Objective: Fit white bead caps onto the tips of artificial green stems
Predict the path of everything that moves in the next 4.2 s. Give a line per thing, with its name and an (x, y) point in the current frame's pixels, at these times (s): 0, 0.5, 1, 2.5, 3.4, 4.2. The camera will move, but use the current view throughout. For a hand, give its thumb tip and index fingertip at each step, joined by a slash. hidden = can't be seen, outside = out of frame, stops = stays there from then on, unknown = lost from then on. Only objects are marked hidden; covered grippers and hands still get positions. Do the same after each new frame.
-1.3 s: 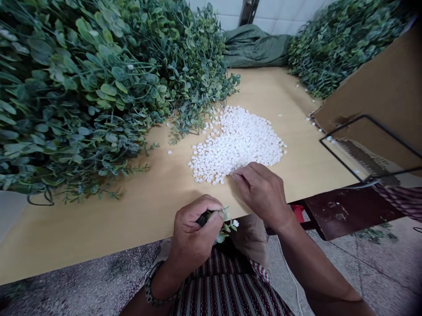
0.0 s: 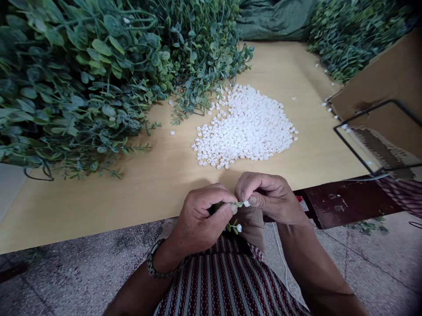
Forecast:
white bead cap: (247, 204) (248, 209) (249, 212) (248, 217) (245, 208) hidden
left hand: (236, 205)/(243, 214) (235, 209)/(241, 221) (238, 211)/(248, 222) (240, 213)/(246, 230) (238, 207)/(244, 220) (237, 206)/(242, 220)
right hand: (247, 202)/(244, 204) (248, 207)/(246, 210) (250, 209)/(248, 214) (248, 215)/(247, 220) (245, 206)/(245, 210) (243, 207)/(244, 211)

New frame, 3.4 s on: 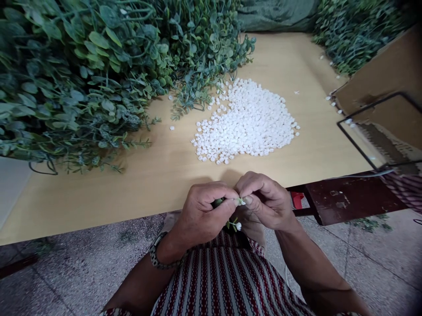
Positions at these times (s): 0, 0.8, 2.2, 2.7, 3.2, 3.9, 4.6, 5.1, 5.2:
green plastic sprig: hidden hidden hidden hidden hidden hidden (127, 190) (182, 170) (195, 160)

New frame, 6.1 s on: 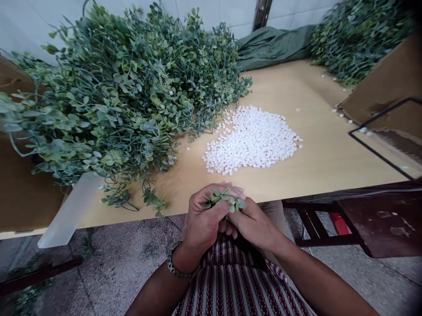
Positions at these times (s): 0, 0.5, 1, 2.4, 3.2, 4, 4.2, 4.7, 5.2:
green plastic sprig: (223, 201) (215, 195) (213, 202) (210, 204) (210, 203) (211, 203) stops
left hand: (235, 198)/(235, 198) (226, 192)/(222, 193) (229, 202)/(225, 200) (226, 201)/(230, 199) (223, 197)/(226, 201) stops
right hand: (220, 202)/(222, 224) (232, 202)/(234, 197) (231, 202)/(231, 208) (237, 194)/(239, 197) (234, 194)/(233, 197) (233, 196)/(233, 197) (233, 196)/(232, 197) (233, 199)/(230, 198) (232, 200)/(228, 198)

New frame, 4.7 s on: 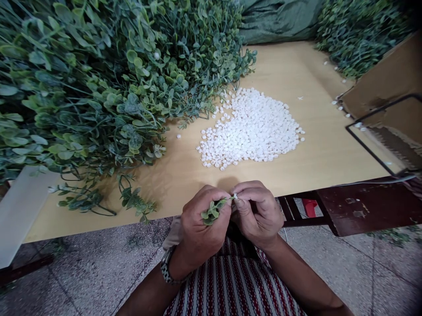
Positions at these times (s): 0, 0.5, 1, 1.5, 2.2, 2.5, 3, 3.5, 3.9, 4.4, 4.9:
green plastic sprig: (214, 211) (214, 210) (215, 204) (207, 198) (214, 204) stops
white bead cap: (235, 197) (233, 197) (234, 201) (233, 197) (240, 209) (240, 209) (239, 209) (238, 212) (238, 212) hidden hidden
left hand: (228, 200)/(232, 205) (228, 199)/(232, 206) (217, 200)/(219, 202) (215, 191)/(218, 196) (223, 199)/(225, 201) (226, 200)/(228, 205) (226, 200)/(227, 208) stops
right hand: (237, 200)/(236, 201) (235, 200)/(233, 201) (238, 205)/(237, 205) (225, 165)/(222, 171) (234, 198)/(233, 197) (234, 199)/(232, 199) (235, 200)/(233, 201) (235, 203)/(234, 202) (231, 201)/(232, 201) (230, 200)/(231, 199) (229, 199)/(232, 198)

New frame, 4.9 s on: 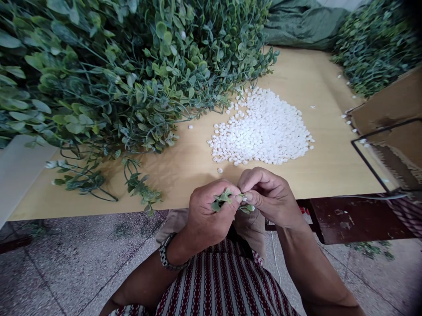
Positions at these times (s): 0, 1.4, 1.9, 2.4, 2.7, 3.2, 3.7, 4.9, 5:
green plastic sprig: (229, 202) (214, 193) (230, 198) (234, 201) (232, 202) (229, 204) (229, 201) hidden hidden
white bead cap: (245, 198) (229, 187) hidden hidden hidden hidden hidden hidden hidden
white bead cap: hidden hidden (248, 190) (253, 194) (250, 195) (245, 197) (240, 195) hidden hidden
left hand: (240, 197)/(240, 206) (212, 191)/(217, 192) (233, 195)/(240, 198) (241, 197)/(249, 205) (237, 200)/(246, 206) (234, 200)/(243, 208) (231, 195)/(237, 205) (238, 297)/outside (106, 288)/(136, 300)
right hand: (244, 197)/(246, 196) (222, 167)/(221, 172) (249, 186)/(247, 191) (252, 189)/(251, 196) (250, 190)/(248, 195) (245, 192)/(242, 197) (241, 191)/(238, 196) (241, 195)/(235, 187) (189, 217)/(183, 184)

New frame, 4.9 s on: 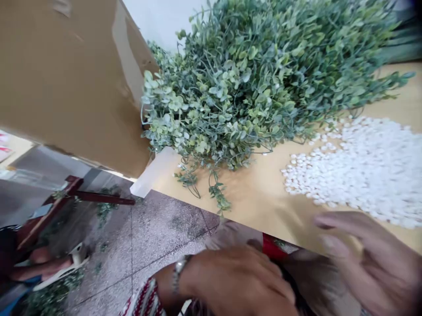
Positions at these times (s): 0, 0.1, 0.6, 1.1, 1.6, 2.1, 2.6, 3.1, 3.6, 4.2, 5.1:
green plastic sprig: (218, 194) (218, 194) (271, 211) (316, 254) (260, 256) (186, 197) (281, 215) (333, 237) (336, 242) (309, 214) (298, 202)
green sprig with white buds: (188, 177) (188, 177) (188, 177) (188, 177) (188, 177) (238, 204) hidden hidden hidden hidden hidden
left hand: outside (217, 244)/(227, 265) (229, 201)/(238, 194) (320, 263)/(349, 242) (267, 271)/(267, 274) (196, 208)/(197, 198) (305, 229)/(296, 225) (368, 259)/(353, 249) (359, 256)/(374, 259) (335, 218)/(332, 216) (321, 199)/(314, 203)
right hand: (323, 237)/(316, 224) (260, 231)/(258, 200) (285, 225)/(271, 197) (343, 267)/(316, 246) (263, 204)/(248, 189) (263, 222)/(258, 231) unknown

